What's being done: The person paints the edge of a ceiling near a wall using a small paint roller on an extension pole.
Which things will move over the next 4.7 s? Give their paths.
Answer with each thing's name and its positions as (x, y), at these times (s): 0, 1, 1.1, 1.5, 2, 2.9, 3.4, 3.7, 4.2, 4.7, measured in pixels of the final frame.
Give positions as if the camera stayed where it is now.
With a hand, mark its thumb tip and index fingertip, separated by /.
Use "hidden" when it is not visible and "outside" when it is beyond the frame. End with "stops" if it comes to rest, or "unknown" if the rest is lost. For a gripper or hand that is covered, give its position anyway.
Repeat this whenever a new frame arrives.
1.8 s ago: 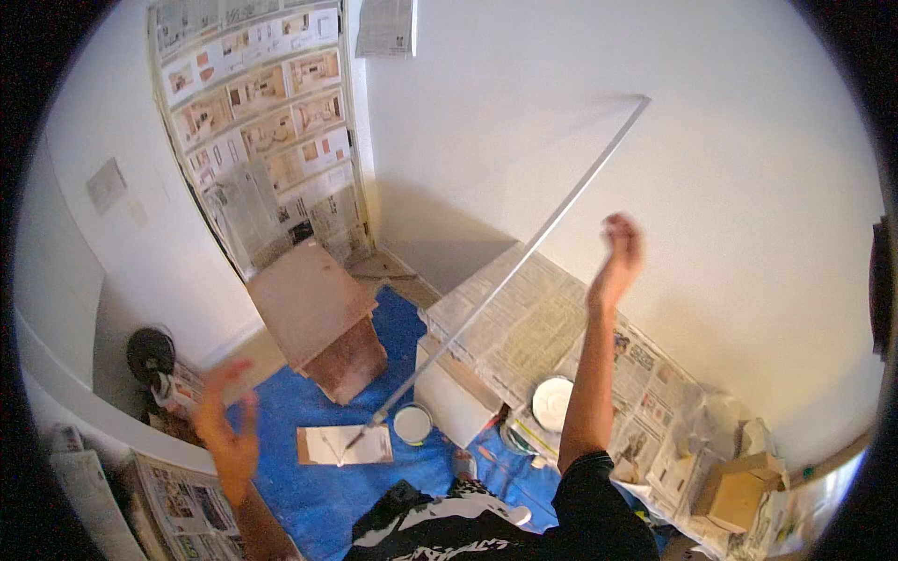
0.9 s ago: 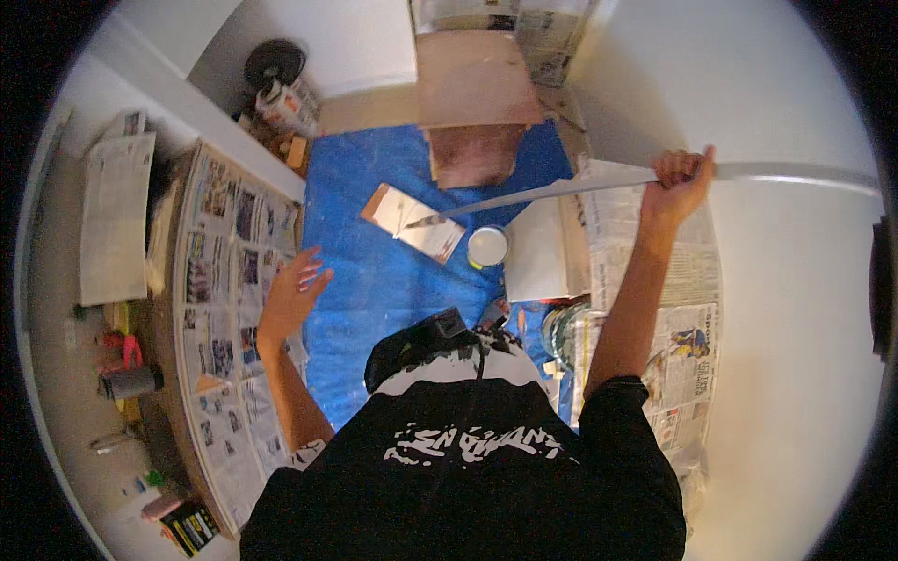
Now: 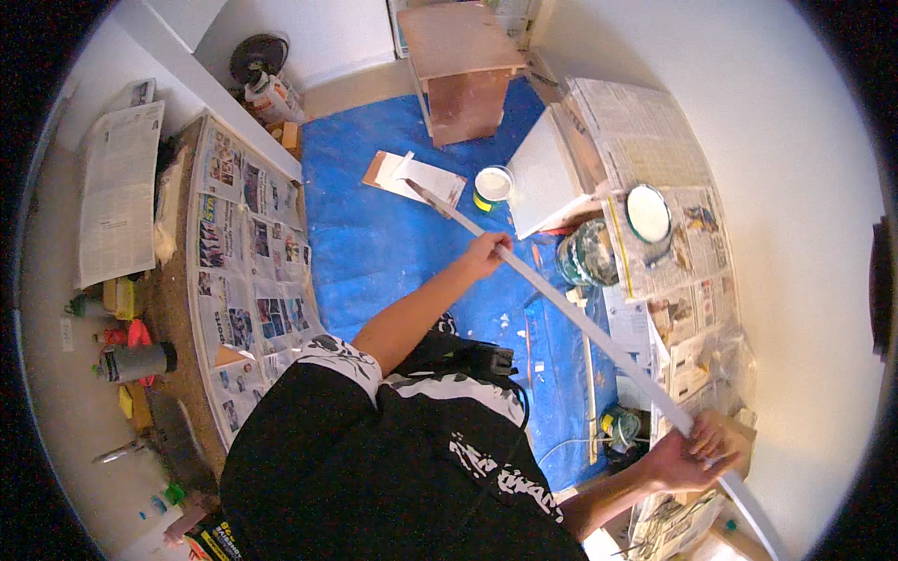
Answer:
small paint roller on a long silver extension pole: (582, 323) (411, 288) (417, 247) hidden hidden (428, 269) (434, 302) (439, 305) (457, 297) (476, 287)
left hand: (502, 232)/(503, 237) (411, 229)/(415, 224) (384, 97)/(423, 93) unknown
right hand: (737, 454)/(711, 463) (419, 427)/(433, 438) (427, 434)/(445, 437) (439, 430)/(447, 441) (454, 430)/(463, 434) (461, 434)/(475, 432) (459, 421)/(467, 437) (473, 419)/(483, 435) (499, 392)/(509, 411) (520, 360)/(533, 381)

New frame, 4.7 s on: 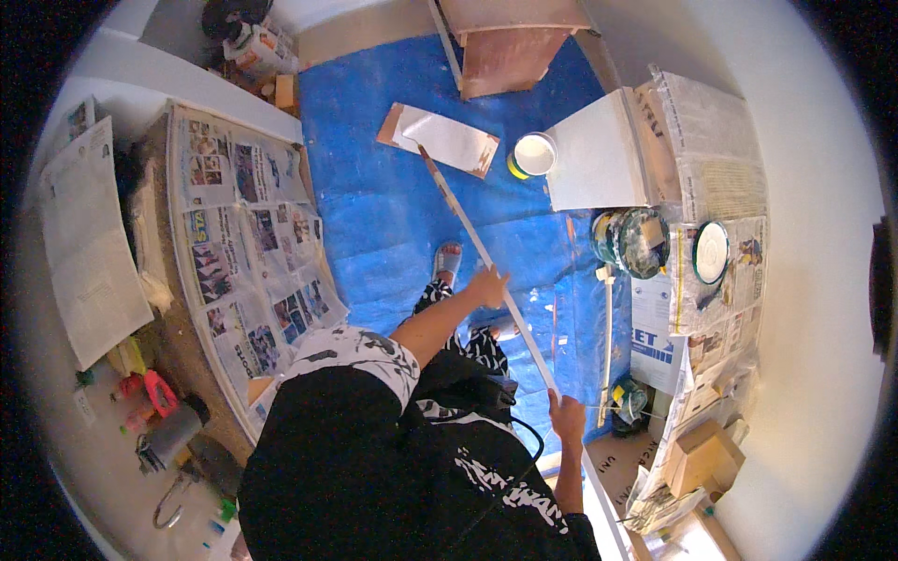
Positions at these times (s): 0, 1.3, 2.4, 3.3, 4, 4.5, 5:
small paint roller on a long silver extension pole: (508, 300) (505, 354) (495, 377) (500, 366) (462, 417) (414, 355) (385, 348)
left hand: (495, 299)/(509, 273) (502, 370)/(505, 366) (483, 375)/(490, 374) (488, 353)/(493, 352) (458, 398)/(463, 398) (414, 314)/(417, 312) (384, 343)/(386, 340)
right hand: (552, 392)/(561, 409) (533, 486)/(538, 500) (466, 499)/(457, 511) (462, 503)/(458, 516) (431, 529)/(429, 540) (407, 448)/(410, 461) (365, 453)/(367, 466)

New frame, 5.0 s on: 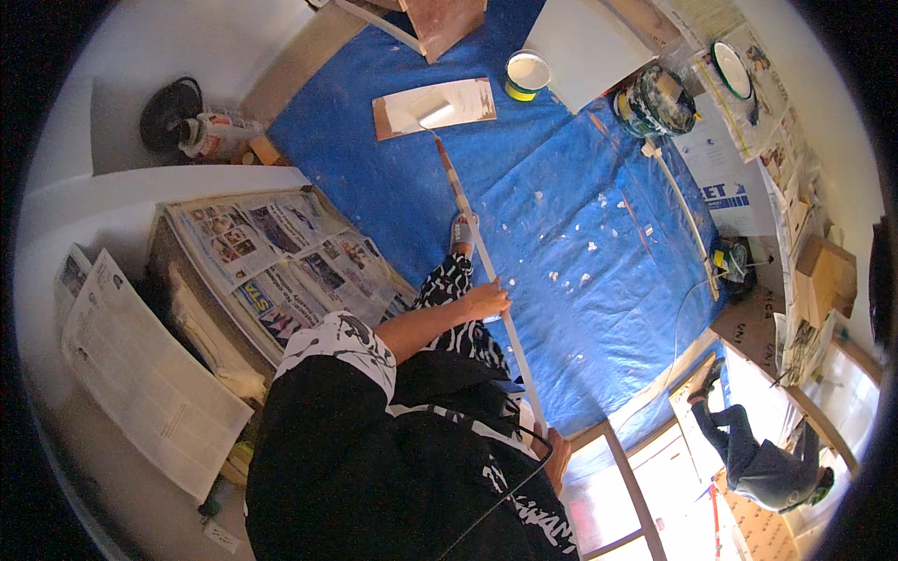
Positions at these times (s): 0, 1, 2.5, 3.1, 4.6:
left hand: (500, 309)/(500, 305) (497, 313)/(497, 306) (494, 311)/(497, 303) (494, 300)/(491, 295) (485, 291)/(483, 288)
right hand: (539, 426)/(545, 439) (530, 427)/(538, 439) (526, 422)/(534, 433) (527, 412)/(536, 422) (518, 405)/(526, 417)

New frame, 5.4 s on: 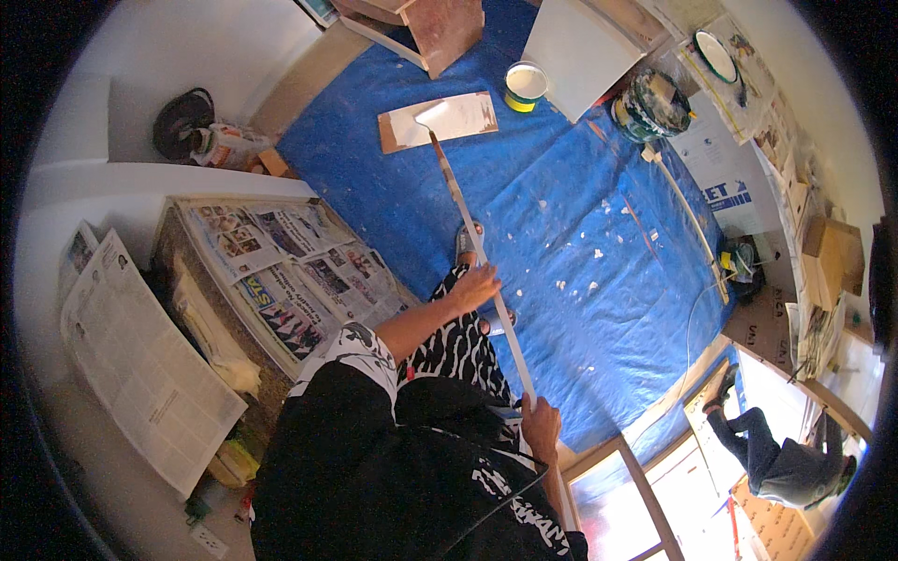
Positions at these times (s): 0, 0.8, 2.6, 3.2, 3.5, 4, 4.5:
small paint roller on a long silver extension pole: (501, 306) (513, 307) (673, 173) (609, 96) (586, 7) hidden hidden
left hand: (492, 291)/(494, 282) (500, 289)/(498, 284) (685, 192)/(681, 175) (569, 72)/(548, 82) outside unknown
right hand: (526, 397)/(536, 408) (555, 394)/(566, 406) (773, 237)/(779, 237) (754, 217)/(754, 205) (751, 215)/(747, 204) (691, 60)/(682, 42) (650, 8)/outside

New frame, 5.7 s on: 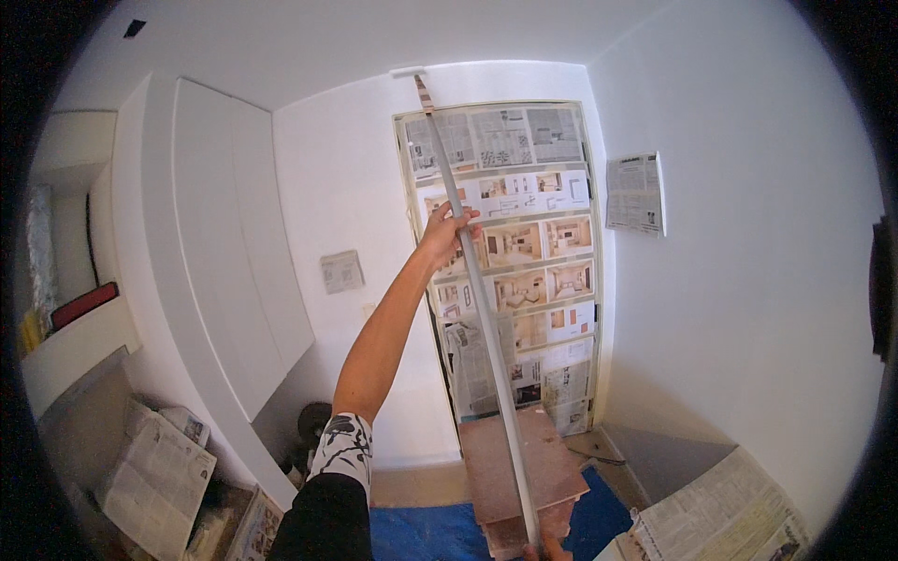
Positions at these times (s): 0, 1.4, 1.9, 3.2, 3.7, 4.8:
small paint roller on a long silver extension pole: (480, 295) outside hidden (439, 329) (413, 321) (393, 300)
left hand: (467, 216)/(469, 202) (489, 172)/(476, 139) unknown

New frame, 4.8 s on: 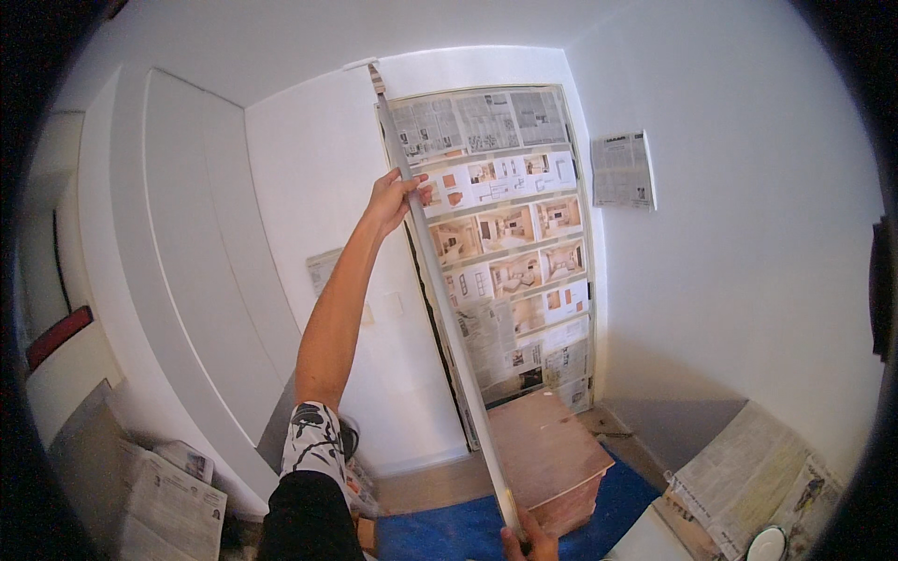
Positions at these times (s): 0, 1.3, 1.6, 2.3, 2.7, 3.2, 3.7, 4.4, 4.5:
small paint roller on a long silver extension pole: (438, 280) hidden hidden (364, 528) (401, 330) (424, 291) (420, 311) (403, 304) (404, 305)

